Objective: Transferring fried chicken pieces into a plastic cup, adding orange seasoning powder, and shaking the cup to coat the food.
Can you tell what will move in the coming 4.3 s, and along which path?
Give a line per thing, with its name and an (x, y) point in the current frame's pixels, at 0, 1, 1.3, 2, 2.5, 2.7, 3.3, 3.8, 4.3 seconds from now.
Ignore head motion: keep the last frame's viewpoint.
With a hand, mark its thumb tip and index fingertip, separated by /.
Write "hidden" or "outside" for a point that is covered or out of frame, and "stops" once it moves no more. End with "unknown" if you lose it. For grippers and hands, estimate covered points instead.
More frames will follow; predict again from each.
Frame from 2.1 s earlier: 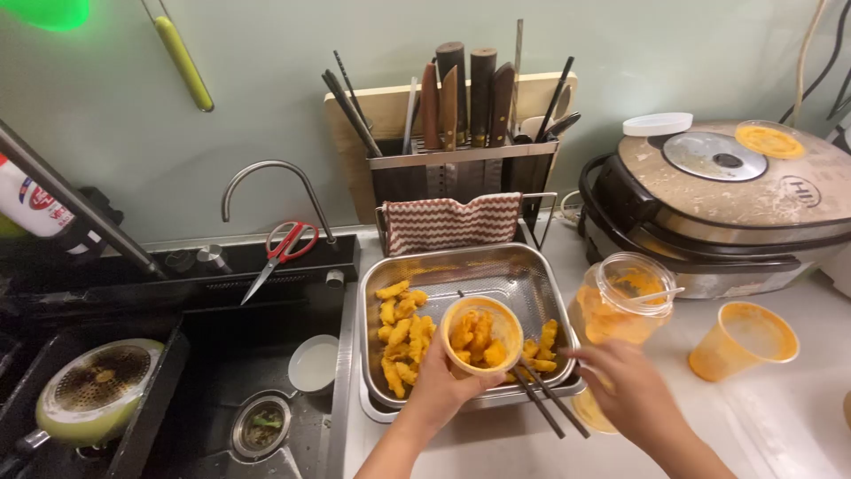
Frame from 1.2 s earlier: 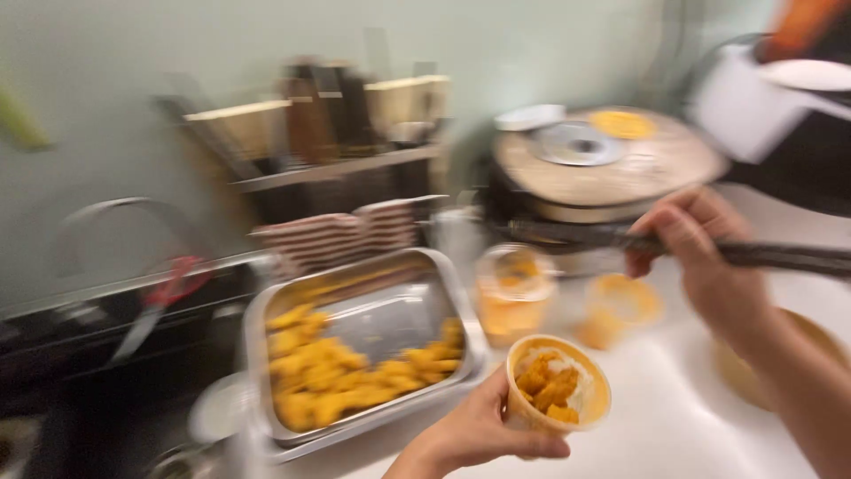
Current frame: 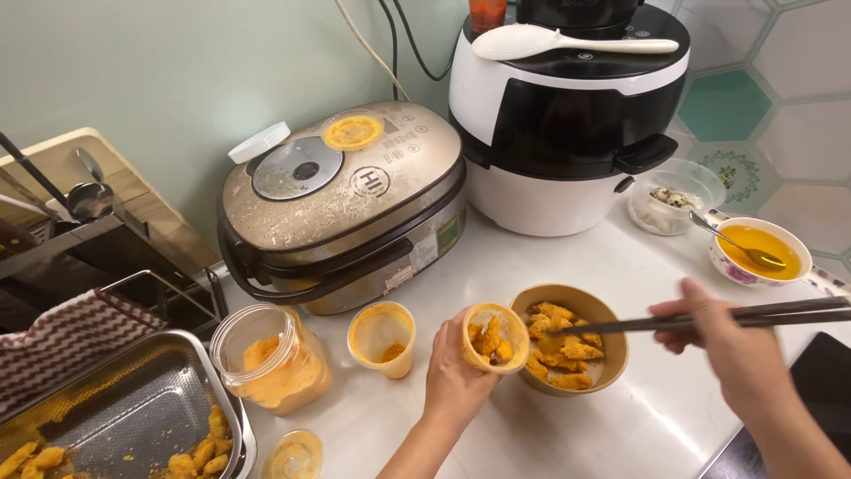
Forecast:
powder-stained clear plastic cup: (493, 339) (481, 337) (497, 338) (486, 338) (507, 339) (505, 338) (507, 340) (509, 346) (515, 354)
pair of long dark chopsticks: (698, 319) (683, 323) (651, 346) (680, 339) (628, 345) (620, 362) (636, 359) (682, 326) (646, 350)
left hand: (505, 366)/(477, 309) (487, 364)/(465, 307) (500, 358)/(480, 305) (501, 365)/(468, 309) (528, 361)/(491, 307) (526, 364)/(489, 306) (540, 369)/(498, 308) (526, 382)/(500, 314) (545, 402)/(514, 318)
right hand: (701, 278)/(665, 303) (664, 290)/(646, 315) (622, 329)/(610, 333) (637, 322)/(634, 323) (593, 331)/(575, 332) (574, 343)/(567, 350) (598, 349)/(588, 344) (711, 304)/(664, 327) (606, 335)/(592, 351)

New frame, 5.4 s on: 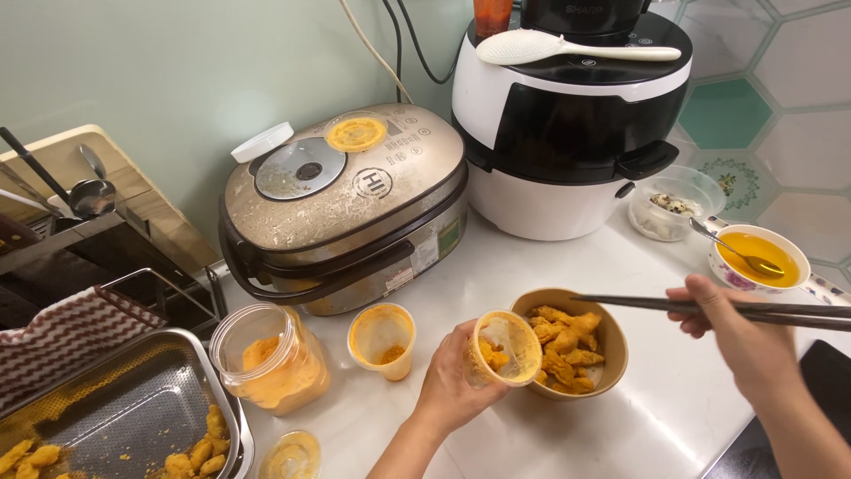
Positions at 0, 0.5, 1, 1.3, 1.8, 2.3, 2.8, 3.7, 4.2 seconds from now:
powder-stained clear plastic cup: (503, 350) (522, 350) (490, 339) (503, 350) (506, 344) (496, 346) (522, 346) (522, 349) (489, 339)
pair of long dark chopsticks: (711, 309) (646, 380) (696, 318) (693, 321) (650, 358) (692, 335) (610, 330) (595, 358) (699, 340)
left hand: (513, 384)/(489, 325) (534, 385)/(506, 320) (500, 371)/(469, 316) (511, 379)/(485, 321) (520, 385)/(492, 319) (502, 371)/(486, 314) (527, 380)/(516, 308) (531, 368)/(518, 311) (495, 360)/(475, 304)
right hand: (691, 284)/(675, 296) (578, 386)/(571, 363) (705, 287)/(675, 303) (683, 303)/(668, 310) (589, 361)/(590, 359) (702, 309)/(682, 314) (563, 323)/(562, 331) (544, 347)/(543, 342) (666, 317)/(653, 314)

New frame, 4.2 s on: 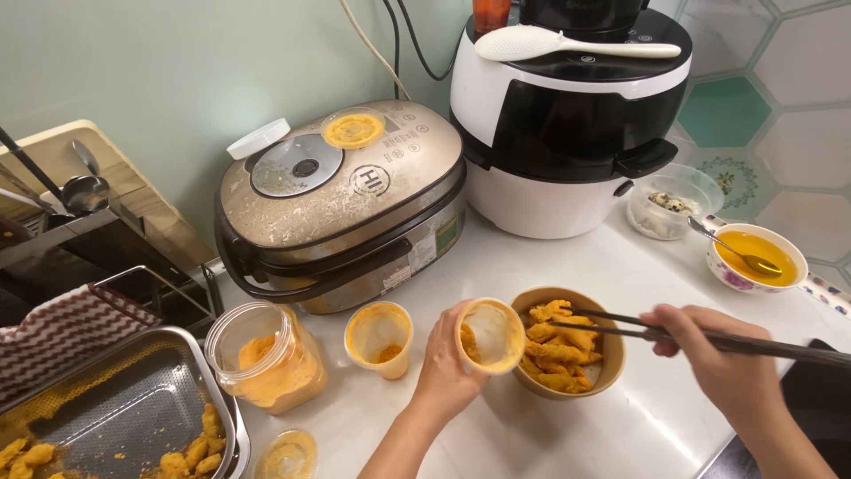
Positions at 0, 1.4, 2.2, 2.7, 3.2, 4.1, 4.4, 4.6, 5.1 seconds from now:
powder-stained clear plastic cup: (488, 337) (502, 378) outside outside outside (398, 339) (404, 351) (406, 337) outside
pair of long dark chopsticks: (698, 338) (624, 314) outside outside outside (535, 279) (523, 323) (542, 308) (389, 326)
brown paper bowl of chicken: (566, 342) (555, 338) outside outside outside hidden hidden hidden hidden
empty brown paper bowl: hidden hidden outside outside outside (539, 355) (515, 359) stops
left hand: (494, 358)/(475, 302) (520, 403)/(511, 342) outside outside outside (394, 359)/(385, 300) (400, 363)/(391, 315) (396, 359)/(385, 307) (15, 425)/(14, 365)
right hand: (665, 314)/(652, 311) (626, 325)/(611, 312) outside outside outside (517, 303)/(517, 296) (469, 298)/(476, 302) (494, 268)/(490, 277) (384, 268)/(365, 293)

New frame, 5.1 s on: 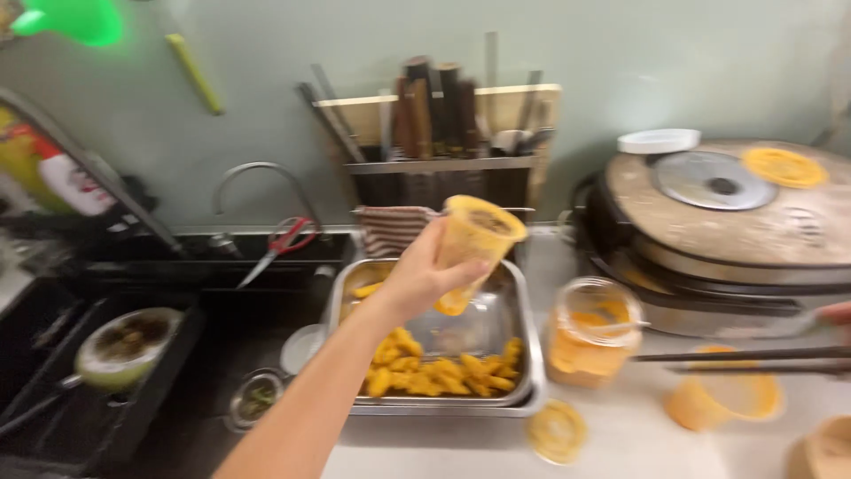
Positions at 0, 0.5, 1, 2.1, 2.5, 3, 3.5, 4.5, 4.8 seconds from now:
powder-stained clear plastic cup: (472, 250) (292, 309) (326, 320) (339, 315) (306, 308) (327, 310) (328, 314) (306, 309) (326, 307)
pair of long dark chopsticks: (745, 359) (408, 360) (475, 323) (478, 286) (399, 305) (454, 275) (486, 313) (414, 283) (461, 262)
left hand: (487, 269)/(477, 230) (301, 317)/(293, 286) (326, 346)/(311, 298) (338, 344)/(322, 288) (312, 334)/(297, 289) (332, 338)/(312, 287) (334, 340)/(320, 294) (321, 333)/(303, 286) (343, 327)/(329, 288)
right hand: (782, 303)/(722, 314) (388, 364)/(387, 345) (460, 308)/(457, 317) (484, 256)/(467, 272) (375, 305)/(383, 303) (449, 260)/(441, 267) (472, 294)/(474, 311) (399, 277)/(404, 282) (473, 227)/(454, 251)

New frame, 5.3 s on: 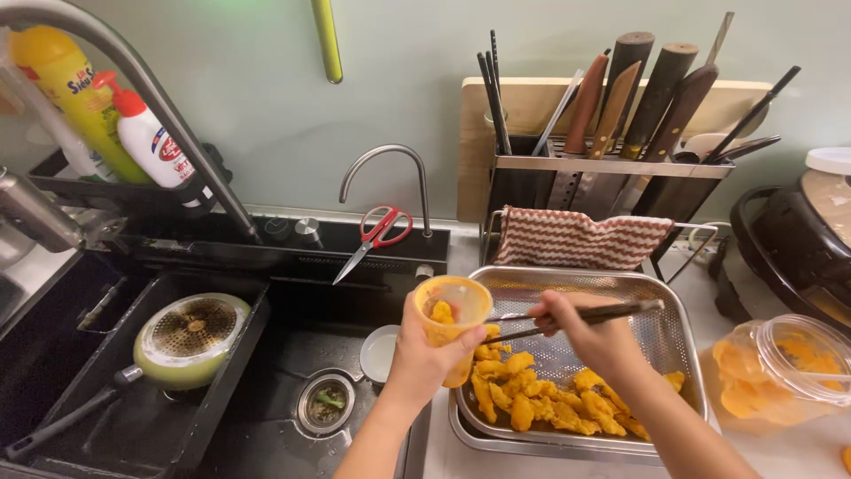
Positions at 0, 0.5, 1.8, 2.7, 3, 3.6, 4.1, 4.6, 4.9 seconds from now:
powder-stained clear plastic cup: (451, 321) (465, 327) (465, 324) (503, 333) (520, 338) (478, 319) (482, 323) (517, 329) (524, 331)
pair of long dark chopsticks: (572, 319) (627, 321) (639, 336) (675, 362) (738, 315) (628, 386) (722, 325) (727, 342) (729, 353)
left hand: (479, 331)/(446, 291) (493, 346)/(463, 299) (497, 348)/(458, 294) (537, 361)/(501, 307) (552, 375)/(514, 309) (511, 336)/(469, 291) (516, 352)/(471, 294) (555, 364)/(509, 301) (555, 368)/(515, 299)
right hand: (549, 298)/(537, 309) (593, 312)/(593, 323) (598, 325)/(595, 334) (630, 359)/(644, 357) (751, 292)/(720, 306) (580, 401)/(569, 374) (698, 302)/(678, 314) (699, 311)/(670, 316) (667, 322)/(642, 341)

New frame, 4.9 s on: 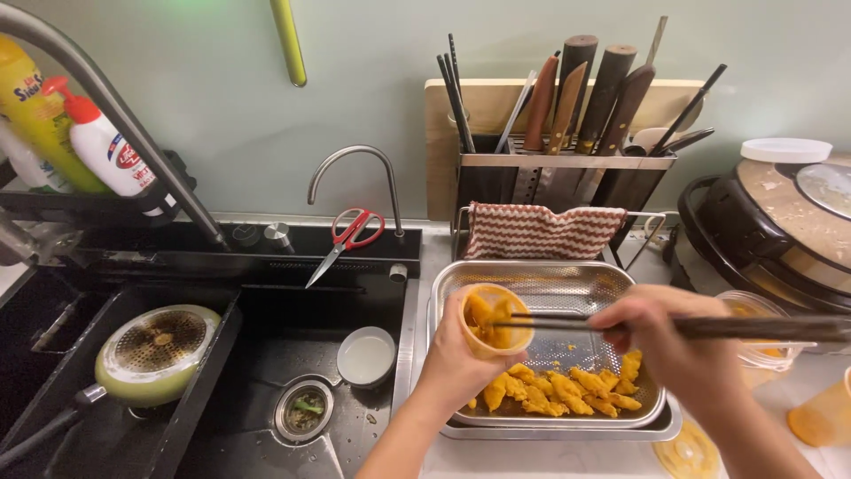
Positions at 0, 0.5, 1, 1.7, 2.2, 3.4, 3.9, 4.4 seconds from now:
powder-stained clear plastic cup: (495, 322) (500, 325) (499, 339) (490, 321) (460, 311) (501, 345) (676, 343) (714, 366)
pair of long dark chopsticks: (672, 326) (673, 309) (729, 339) (743, 348) (657, 370) (630, 381) outside outside
left hand: (526, 356)/(486, 292) (535, 358)/(493, 298) (525, 347)/(498, 300) (520, 352)/(481, 293) (490, 338)/(451, 285) (532, 346)/(500, 307) (720, 361)/(666, 303) (763, 385)/(699, 331)
right hand: (623, 304)/(603, 324) (642, 301)/(615, 309) (662, 299)/(650, 300) (663, 310)/(635, 326) (587, 361)/(585, 344) (591, 393)/(575, 373) (778, 338)/(812, 324) (777, 328)/(768, 326)

